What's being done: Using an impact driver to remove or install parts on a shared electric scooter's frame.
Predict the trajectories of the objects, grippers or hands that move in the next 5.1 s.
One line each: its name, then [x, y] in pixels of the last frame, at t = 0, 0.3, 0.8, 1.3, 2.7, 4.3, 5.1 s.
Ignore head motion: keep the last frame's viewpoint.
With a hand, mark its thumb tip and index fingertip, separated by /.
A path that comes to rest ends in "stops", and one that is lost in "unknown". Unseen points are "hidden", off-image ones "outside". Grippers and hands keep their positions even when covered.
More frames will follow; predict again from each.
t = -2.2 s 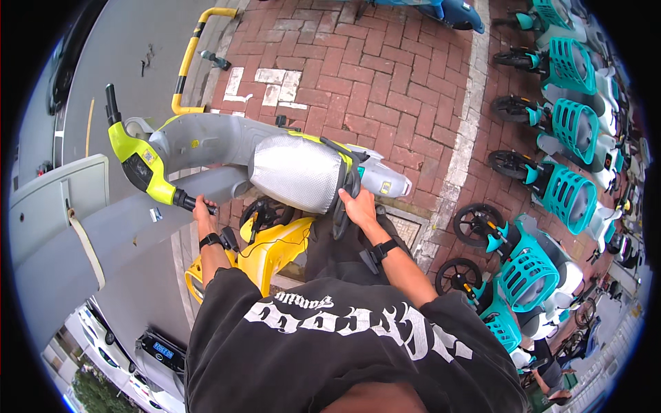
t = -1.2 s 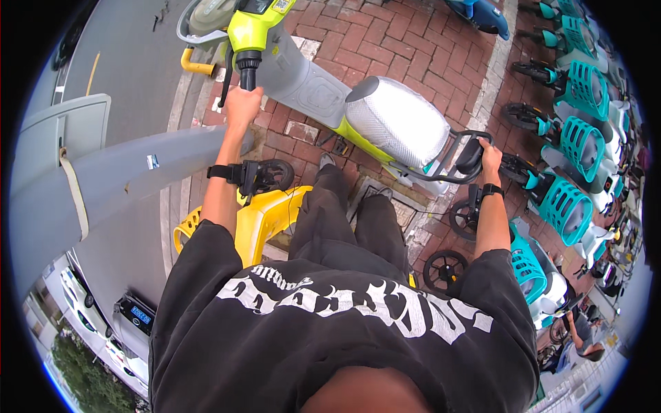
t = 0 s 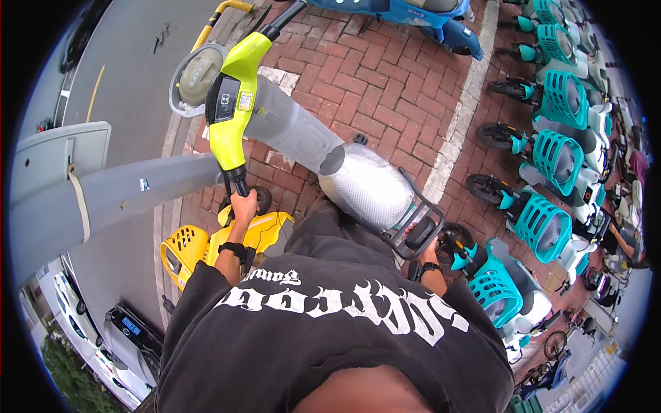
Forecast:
lime-green and grey electric scooter: [325, 160] [327, 165] [326, 150] [317, 139] [339, 103] [353, 112] [351, 134]
left hand: [253, 189]/[253, 197] [239, 195]/[236, 206] [215, 194]/[213, 200] [216, 164]/[216, 171] outside unknown
right hand: [437, 224]/[413, 222] [434, 231]/[411, 230] [440, 209]/[416, 212] [433, 176]/[441, 183] [450, 74]/[445, 74] [455, 69]/[460, 72] [450, 57]/[456, 60]

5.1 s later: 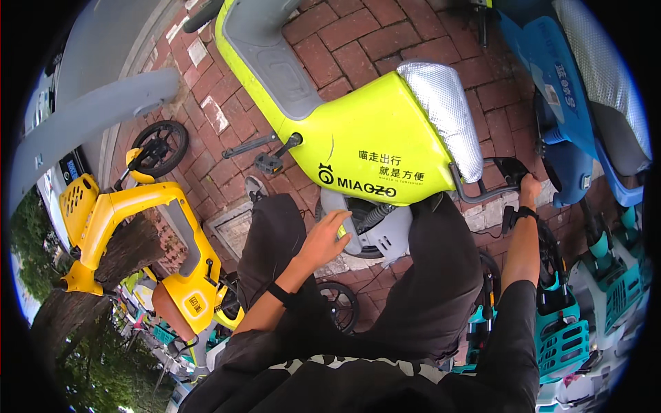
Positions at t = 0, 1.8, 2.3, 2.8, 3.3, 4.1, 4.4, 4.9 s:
lime-green and grey electric scooter: [325, 129] outside stops
left hand: [351, 234]/[350, 210] [66, 195]/[69, 179] [60, 82]/[68, 69] [83, 39]/[92, 32] unknown
right hand: [532, 170]/[534, 179] [196, 220]/[199, 222] [148, 133]/[150, 137] [98, 58]/[102, 60] outside unknown

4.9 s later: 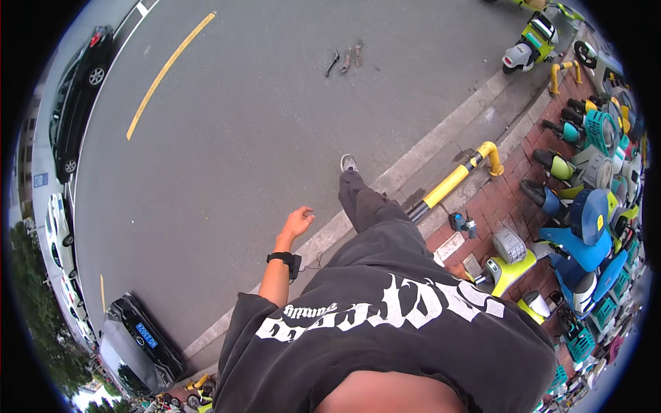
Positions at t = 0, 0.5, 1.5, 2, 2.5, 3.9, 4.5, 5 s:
black kickstand: [333, 64] [333, 64] [332, 55] outside outside [364, 133] [416, 156] [464, 183]
blue cordless impact driver: [463, 224] [463, 224] [463, 224] [463, 224] [463, 224] [463, 224] [467, 229] [489, 322]
left hand: [310, 218]/[309, 212] [267, 113]/[266, 114] [327, 67]/[324, 66] [384, 8]/[382, 12] outside [339, 123]/[335, 115] [332, 160]/[322, 153] [445, 169]/[442, 157]
right hand: [442, 264]/[442, 265] [365, 44]/[364, 45] [373, 154]/[370, 160] [361, 11]/[360, 22] outside [458, 244]/[464, 246] [462, 236]/[469, 235] [483, 330]/[485, 334]

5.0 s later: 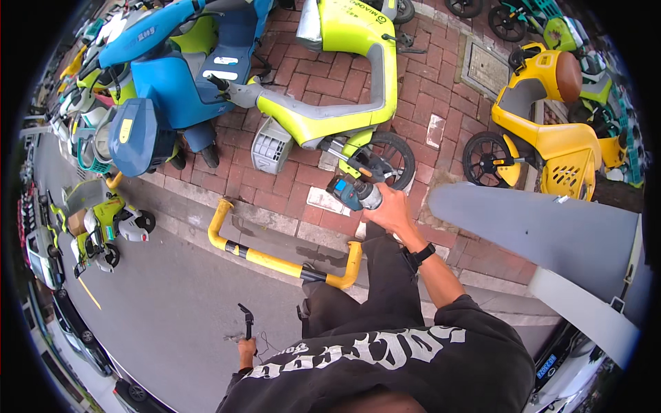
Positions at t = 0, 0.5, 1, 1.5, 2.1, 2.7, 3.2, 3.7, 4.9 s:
black kickstand: [248, 322] [260, 317] [253, 268] [253, 112] [465, 15] [472, 42] [430, 62] [430, 47] [434, 51]
blue cordless impact driver: [354, 192] [447, 170] [471, 191] [500, 125] [520, 68] [504, 50] [464, 56] [465, 56] [436, 59]
left hand: [254, 337]/[249, 341] [262, 336]/[255, 339] [266, 251]/[263, 255] [248, 133]/[242, 139] [456, 30]/[446, 35] [473, 61]/[466, 64] [434, 76]/[431, 80] [437, 63]/[432, 59] [438, 76]/[425, 58]
right hand: [369, 207]/[376, 187] [448, 176]/[463, 177] [481, 183]/[495, 190] [512, 118]/[521, 127] [530, 64]/[535, 69] [511, 45]/[516, 47] [470, 54]/[473, 51] [469, 51]/[471, 48] [436, 49]/[433, 50]

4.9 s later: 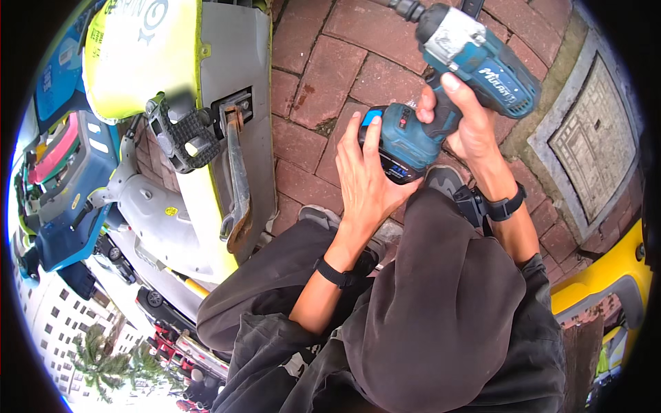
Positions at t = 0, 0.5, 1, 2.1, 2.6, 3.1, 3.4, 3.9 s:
blue cordless impact driver: [449, 93] [327, 146] [316, 141] [320, 137] [324, 139] [419, 140] [382, 135] [320, 142]
small metal bolt: [245, 104] [245, 104] [245, 104] [245, 104] [241, 111] [371, 39] stops
left hand: [416, 178]/[374, 115] [341, 211]/[296, 192] [337, 207]/[289, 187] [343, 204]/[289, 184] [346, 202]/[296, 185] [389, 213]/[370, 157] [377, 201]/[337, 166] [339, 204]/[297, 179]
right hand: [443, 76]/[430, 72] [317, 150]/[303, 150] [301, 150]/[291, 150] [303, 147]/[296, 146] [308, 151]/[302, 149] [409, 127]/[402, 123] [369, 136]/[358, 132] unknown

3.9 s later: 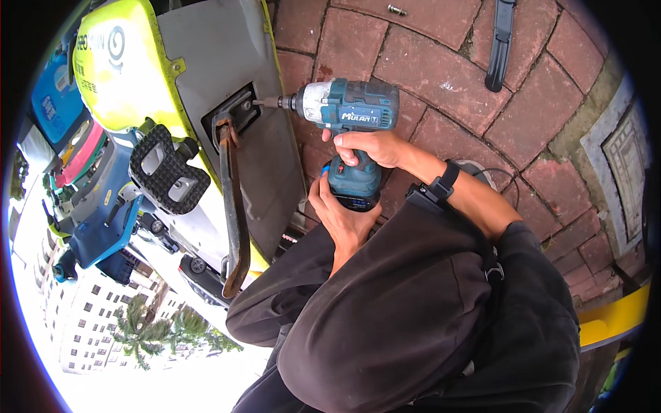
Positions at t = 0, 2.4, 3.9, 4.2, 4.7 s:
blue cordless impact driver: [351, 129] [338, 146] [348, 144] [368, 139] [466, 136]
left hand: [373, 195]/[326, 171] [354, 243]/[290, 211] [371, 230]/[307, 206] [379, 229]/[318, 201] [345, 114]/[342, 111]

